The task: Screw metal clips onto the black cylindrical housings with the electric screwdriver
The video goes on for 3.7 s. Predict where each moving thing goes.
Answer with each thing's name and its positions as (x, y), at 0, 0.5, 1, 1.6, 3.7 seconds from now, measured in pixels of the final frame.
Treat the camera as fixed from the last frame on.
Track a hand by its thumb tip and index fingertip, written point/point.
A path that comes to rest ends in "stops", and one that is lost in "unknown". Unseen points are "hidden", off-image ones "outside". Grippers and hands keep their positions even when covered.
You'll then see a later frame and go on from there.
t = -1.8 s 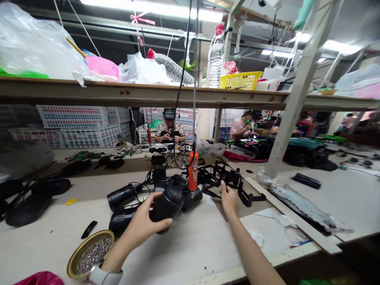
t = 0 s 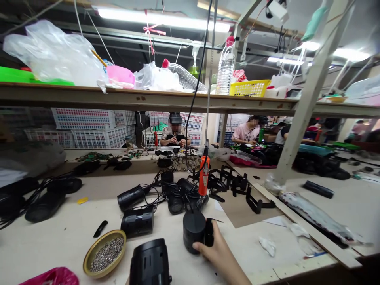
black cylindrical housing: hidden hidden (162, 265) (177, 246) (172, 252)
black metal clip: (210, 232) (181, 211) (195, 255) (190, 250) hidden
black round cap: (194, 230) (169, 212) stops
right hand: (199, 240)/(202, 221) (170, 222)/(177, 206) (200, 237)/(198, 253) (182, 247)/(176, 242) (181, 248)/(174, 245)

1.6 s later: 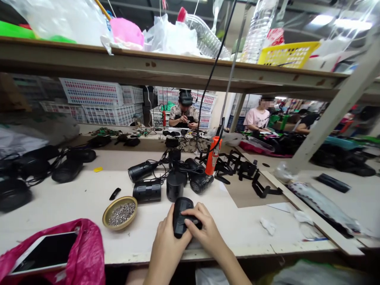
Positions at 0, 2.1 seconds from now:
left hand: (186, 223)/(173, 205) (154, 211)/(150, 212)

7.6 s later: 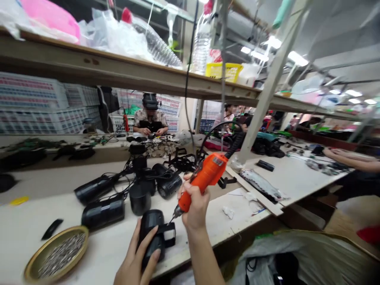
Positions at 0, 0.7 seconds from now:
orange electric screwdriver: (201, 182) (172, 179)
right hand: (186, 181)/(185, 180) (153, 191)/(153, 186)

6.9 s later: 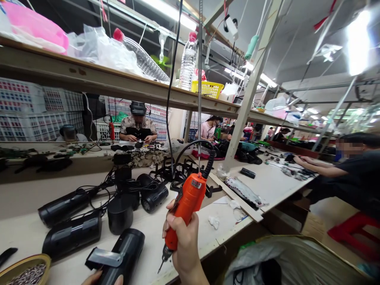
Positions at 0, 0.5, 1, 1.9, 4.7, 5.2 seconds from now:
orange electric screwdriver: (185, 209) (180, 209) (184, 201) (178, 200) (165, 168) (165, 168)
right hand: (169, 214)/(167, 208) (164, 213)/(162, 207) (164, 209)/(163, 204) (146, 211)/(148, 206) (176, 200)/(172, 193) (197, 188)/(200, 185)

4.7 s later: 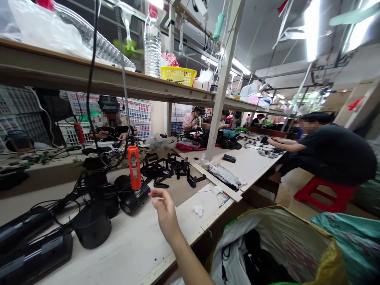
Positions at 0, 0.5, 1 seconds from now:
right hand: (155, 199)/(151, 192) (182, 181)/(184, 178) (188, 180)/(188, 182)

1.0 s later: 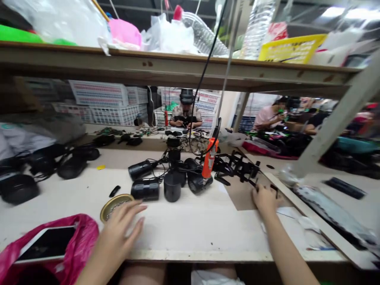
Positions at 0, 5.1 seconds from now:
black cylindrical housing: (145, 189) (184, 219)
right hand: (255, 187)/(254, 190) (185, 218)/(182, 208)

